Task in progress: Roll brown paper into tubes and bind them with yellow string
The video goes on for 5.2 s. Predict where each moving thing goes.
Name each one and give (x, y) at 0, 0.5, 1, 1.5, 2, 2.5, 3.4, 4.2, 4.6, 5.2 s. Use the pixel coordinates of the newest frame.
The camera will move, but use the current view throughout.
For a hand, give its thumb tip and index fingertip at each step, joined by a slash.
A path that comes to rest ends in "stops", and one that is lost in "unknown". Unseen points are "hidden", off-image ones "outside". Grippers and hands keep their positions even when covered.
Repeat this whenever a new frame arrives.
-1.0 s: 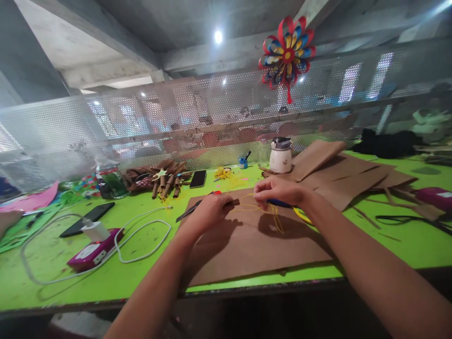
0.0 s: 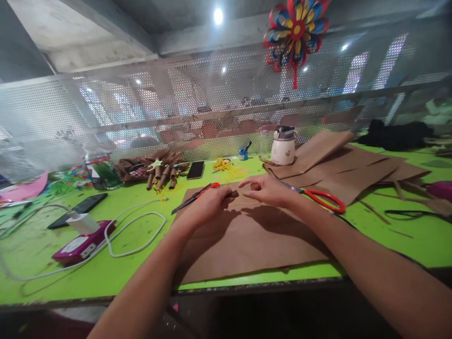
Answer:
rolled brown paper tube: (233, 194) (232, 194) (233, 196) (233, 196) (206, 171) (145, 156) (232, 191) (236, 199) stops
yellow string: (244, 196) (243, 199) (244, 199) (246, 198) (246, 184) (187, 172) (223, 219) (243, 218) stops
small brown paper sheet: hidden hidden hidden hidden hidden hidden (285, 262) (288, 279) (289, 274) (277, 278)
left hand: (230, 199)/(232, 202) (231, 198)/(234, 199) (232, 201)/(235, 201) (230, 201)/(236, 199) (211, 176)/(211, 173) (147, 162)/(146, 153) (237, 197)/(236, 201) (238, 204)/(241, 203) stops
right hand: (244, 194)/(238, 189) (248, 201)/(242, 199) (250, 199)/(259, 206) (254, 198)/(265, 202) (270, 153)/(286, 170) (244, 189)/(247, 196) (310, 270)/(289, 254) (331, 315)/(310, 308) (333, 318)/(310, 307) (304, 290)/(298, 289)

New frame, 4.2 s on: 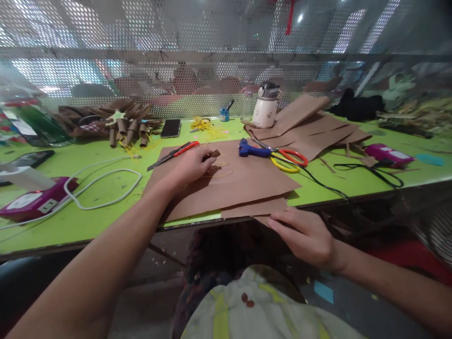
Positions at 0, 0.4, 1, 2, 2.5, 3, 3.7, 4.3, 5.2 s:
rolled brown paper tube: (213, 154) (213, 154) (213, 154) (212, 155) (210, 153) (187, 141) (215, 134) (215, 161) (213, 165)
yellow string: (219, 172) (222, 171) (221, 172) (219, 171) (217, 170) (177, 184) (196, 176) (229, 159) (239, 159)
small brown paper sheet: (254, 210) (256, 206) (246, 211) (242, 212) (289, 161) (221, 182) (234, 178) (225, 187) (225, 187)
left hand: (215, 159)/(218, 159) (216, 159)/(217, 160) (216, 160)/(218, 161) (214, 160)/(217, 158) (213, 158)/(218, 156) (191, 144)/(192, 149) (218, 141)/(217, 146) (216, 168)/(223, 166) (209, 172)/(218, 170)
right hand: (280, 229)/(267, 226) (281, 230)/(267, 225) (265, 216)/(260, 218) (266, 213)/(265, 219) (316, 153)/(315, 147) (227, 157)/(231, 157) (251, 177)/(250, 165) (238, 143)/(249, 152) (284, 148)/(287, 156)

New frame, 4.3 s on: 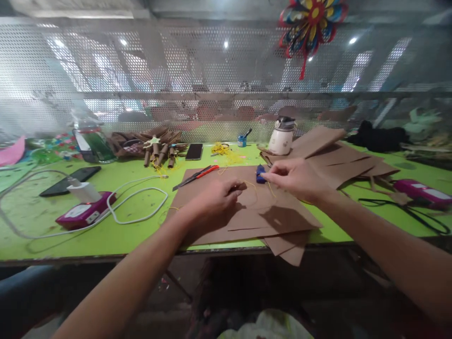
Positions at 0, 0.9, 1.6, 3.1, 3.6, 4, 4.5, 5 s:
rolled brown paper tube: (239, 186) (237, 189) (239, 199) stops
yellow string: (254, 186) (262, 186) (262, 205) (254, 202) stops
blue hot glue gun: (261, 174) (261, 174) (265, 176) (263, 184) stops
left hand: (241, 194)/(247, 191) (234, 196)/(241, 194) (241, 200)/(241, 202) (236, 200)/(234, 204) stops
right hand: (265, 174)/(274, 182) (308, 179)/(311, 187) (272, 177)/(271, 178) (270, 189)/(274, 200) stops

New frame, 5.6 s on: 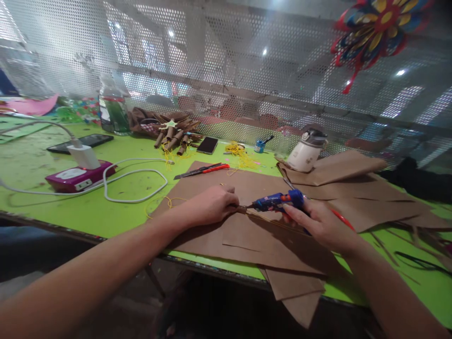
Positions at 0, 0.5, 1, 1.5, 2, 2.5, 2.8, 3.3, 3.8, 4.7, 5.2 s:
left hand: (240, 209)/(237, 212) (240, 209)/(236, 213) (239, 209)/(235, 213) (240, 209)/(237, 213) (240, 209)/(237, 213) (240, 209)/(237, 213) (240, 209)/(237, 212) (238, 201)/(234, 209) (236, 207)/(231, 214) (235, 214)/(232, 208) (241, 220)/(233, 215)

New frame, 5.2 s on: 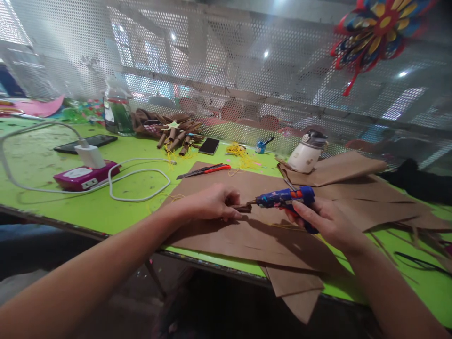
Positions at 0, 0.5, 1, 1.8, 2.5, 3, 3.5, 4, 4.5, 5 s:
left hand: (242, 219)/(234, 214) (243, 208)/(239, 216) stops

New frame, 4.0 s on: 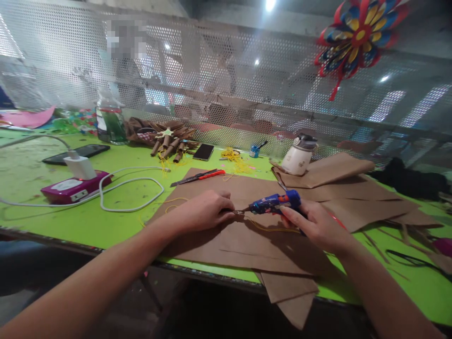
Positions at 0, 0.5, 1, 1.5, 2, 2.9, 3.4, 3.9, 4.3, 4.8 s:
rolled brown paper tube: (237, 216) (236, 215) (235, 215) (234, 214) (231, 218) (235, 215) (231, 226) (228, 234) stops
yellow string: (258, 226) (257, 227) (256, 227) (261, 227) (259, 229) (260, 229) (246, 232) (241, 239) (241, 238) (296, 242)
blue hot glue gun: (277, 202) (273, 204) (274, 204) (303, 184) (283, 177) (274, 176) (281, 182) stops
small brown paper sheet: (244, 234) (244, 234) (244, 234) (244, 234) (244, 234) (244, 234) (249, 239) (244, 245) (247, 236) (246, 233)
left hand: (239, 215)/(235, 220) (239, 215)/(235, 220) (238, 214)/(234, 220) (239, 215)/(233, 219) (234, 218)/(228, 221) (233, 218)/(226, 222) (233, 228)/(225, 230) (231, 240)/(227, 237) (228, 240)/(225, 239) (225, 240)/(223, 240)
right hand: (282, 210)/(288, 224) (279, 211)/(283, 224) (281, 212)/(284, 223) (297, 189)/(299, 187) (280, 184)/(285, 179) (268, 180)/(268, 177) (252, 254)/(256, 251) (257, 263)/(250, 262) (248, 252)/(245, 253) (248, 246)/(249, 252)

